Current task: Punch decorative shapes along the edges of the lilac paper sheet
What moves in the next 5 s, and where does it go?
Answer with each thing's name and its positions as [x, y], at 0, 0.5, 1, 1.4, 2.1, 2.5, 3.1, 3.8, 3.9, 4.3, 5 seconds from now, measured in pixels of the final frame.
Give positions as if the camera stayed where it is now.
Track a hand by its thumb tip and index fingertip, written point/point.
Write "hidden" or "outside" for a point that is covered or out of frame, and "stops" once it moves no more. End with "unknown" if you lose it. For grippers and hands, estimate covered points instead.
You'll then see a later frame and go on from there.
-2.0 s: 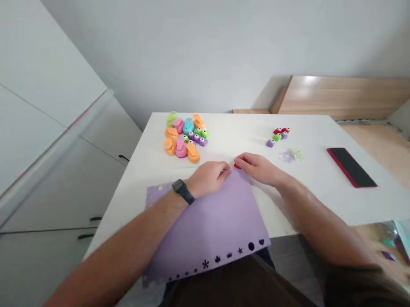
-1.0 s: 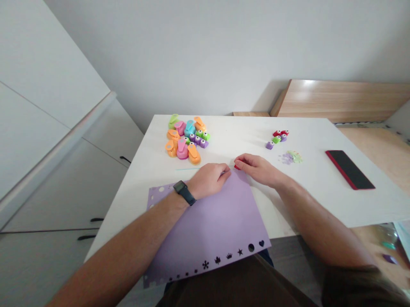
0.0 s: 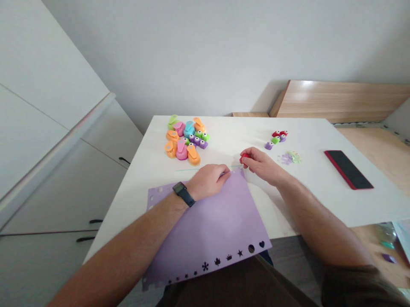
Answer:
small red craft punch: [244, 158] [252, 160] [254, 165] [253, 165] [250, 168] [252, 165] [251, 167] [253, 166] [252, 165] [249, 168] [248, 169]
left hand: [230, 174]/[230, 177] [231, 175]/[232, 177] [231, 175]/[232, 177] [231, 175]/[232, 177] [237, 176]/[236, 176] [235, 175]/[235, 177] [236, 176]/[236, 177] [236, 175]/[236, 176] [236, 175]/[237, 176] [239, 177]/[240, 173] [237, 176]/[242, 175]
right hand: [242, 159]/[240, 157] [244, 163]/[237, 162] [244, 171]/[240, 171] [243, 173]/[240, 172] [242, 175]/[240, 175] [243, 174]/[239, 172] [242, 175]/[241, 174] [243, 172]/[242, 172] [243, 173]/[241, 173] [242, 175]/[240, 174] [241, 176]/[238, 176]

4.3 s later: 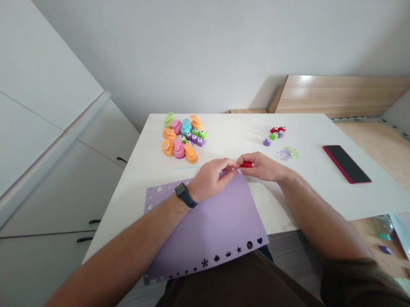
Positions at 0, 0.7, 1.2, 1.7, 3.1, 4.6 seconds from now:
small red craft punch: [247, 165] [246, 166] [245, 165] [245, 166] [254, 158] [255, 147]
left hand: [236, 174]/[238, 170] [235, 173]/[239, 172] [234, 173]/[239, 172] [236, 175]/[238, 172] [233, 172]/[233, 172] [227, 176]/[229, 174]
right hand: [240, 172]/[238, 172] [239, 173]/[236, 173] [239, 174]/[236, 173] [238, 173]/[237, 174] [245, 164]/[246, 166] [258, 137]/[249, 149]

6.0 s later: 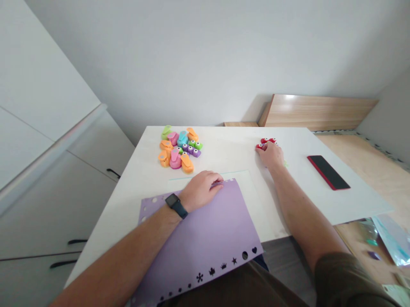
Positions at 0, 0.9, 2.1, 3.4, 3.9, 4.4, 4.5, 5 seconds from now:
lilac paper sheet: [197, 235] [196, 236] [197, 238] [209, 226] [222, 219] [226, 222] [227, 222] [230, 219]
small purple craft punch: [197, 153] [197, 153] [198, 155] [242, 156] [250, 150] [244, 152] [241, 154] [235, 157]
left hand: [222, 186]/[222, 186] [221, 183]/[219, 185] [221, 184]/[220, 188] [215, 166]/[210, 170] [208, 170]/[203, 173] unknown
right hand: [258, 149]/[262, 151] [243, 153]/[245, 152] [197, 156]/[198, 152] [242, 158]/[244, 152] [249, 152]/[252, 145] [246, 152]/[246, 148] [244, 153]/[244, 150] [236, 163]/[234, 150]

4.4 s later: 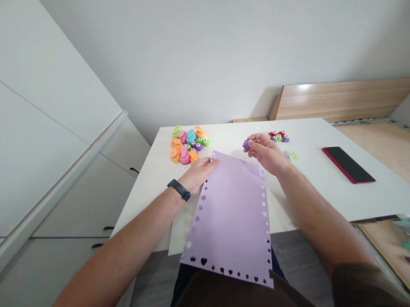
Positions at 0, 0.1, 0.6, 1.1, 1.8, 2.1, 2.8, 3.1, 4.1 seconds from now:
small purple craft punch: [247, 144] [244, 147] [236, 148] [220, 149] [216, 154] stops
right hand: [249, 144]/[250, 141] [247, 145]/[247, 143] [239, 155]/[237, 144] [223, 157]/[218, 147] [220, 160]/[215, 153] [220, 161]/[215, 154] [219, 161]/[215, 154] [220, 161]/[215, 154] [221, 163]/[217, 157]

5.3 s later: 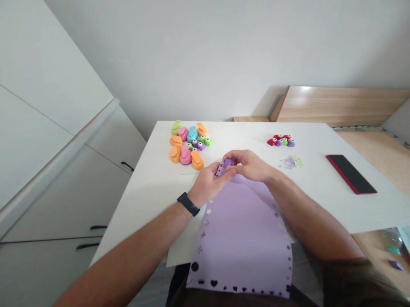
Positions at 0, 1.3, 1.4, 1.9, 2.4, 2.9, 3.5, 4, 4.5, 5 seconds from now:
small purple craft punch: [229, 163] [229, 165] [229, 165] [232, 160] [242, 153] [255, 149] [282, 154] [281, 150] [274, 150] [273, 146]
left hand: [236, 171]/[230, 172] [235, 175]/[228, 174] [235, 176]/[230, 173] [229, 170]/[221, 181] [228, 171]/[220, 181] stops
right hand: [229, 170]/[223, 165] [230, 173]/[223, 167] [229, 172]/[224, 166] [232, 166]/[227, 158] [243, 151]/[237, 151] [257, 143]/[253, 151] [281, 148]/[281, 157] [280, 144]/[279, 152] [273, 145]/[274, 154] [272, 146]/[278, 145]

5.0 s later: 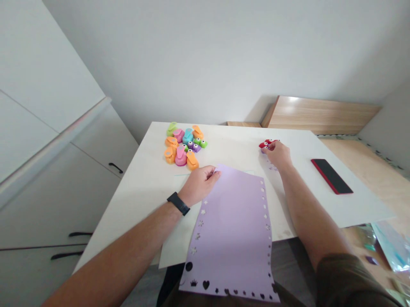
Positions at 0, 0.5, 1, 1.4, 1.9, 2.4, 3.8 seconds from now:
small purple craft punch: [196, 148] [196, 148] [196, 148] [203, 146] [229, 158] stops
right hand: [264, 149]/[269, 149] [235, 149]/[239, 146] [195, 149]/[196, 145] [205, 146]/[206, 144] [231, 163]/[231, 154] [231, 170]/[226, 157] [231, 168]/[227, 155]

